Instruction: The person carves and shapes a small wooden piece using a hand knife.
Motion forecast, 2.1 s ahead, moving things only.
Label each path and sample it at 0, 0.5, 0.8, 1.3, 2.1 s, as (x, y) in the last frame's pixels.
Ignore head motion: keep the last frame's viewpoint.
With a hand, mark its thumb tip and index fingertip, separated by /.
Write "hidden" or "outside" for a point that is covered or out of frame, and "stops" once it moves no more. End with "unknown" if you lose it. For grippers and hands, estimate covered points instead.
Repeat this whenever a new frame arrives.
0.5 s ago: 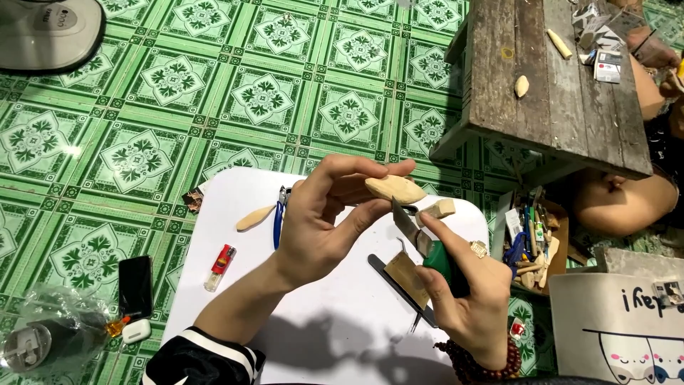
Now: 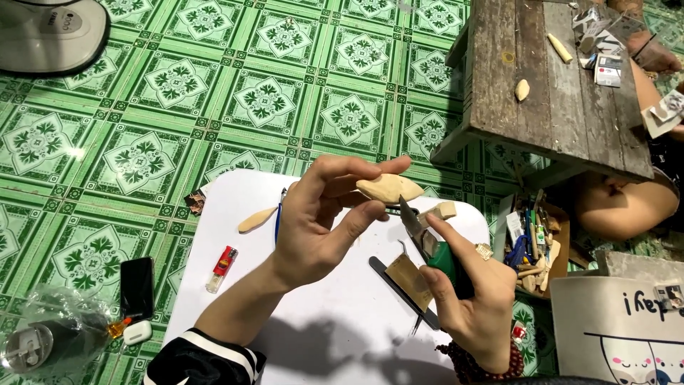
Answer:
left hand: (380, 215)/(372, 176) (386, 223)/(378, 189) (387, 223)/(387, 156) (386, 228)/(408, 183) (390, 227)/(404, 190)
right hand: (418, 265)/(431, 217) (411, 261)/(426, 214) (409, 259)/(429, 211) (410, 257)/(431, 211) (432, 269)/(405, 235)

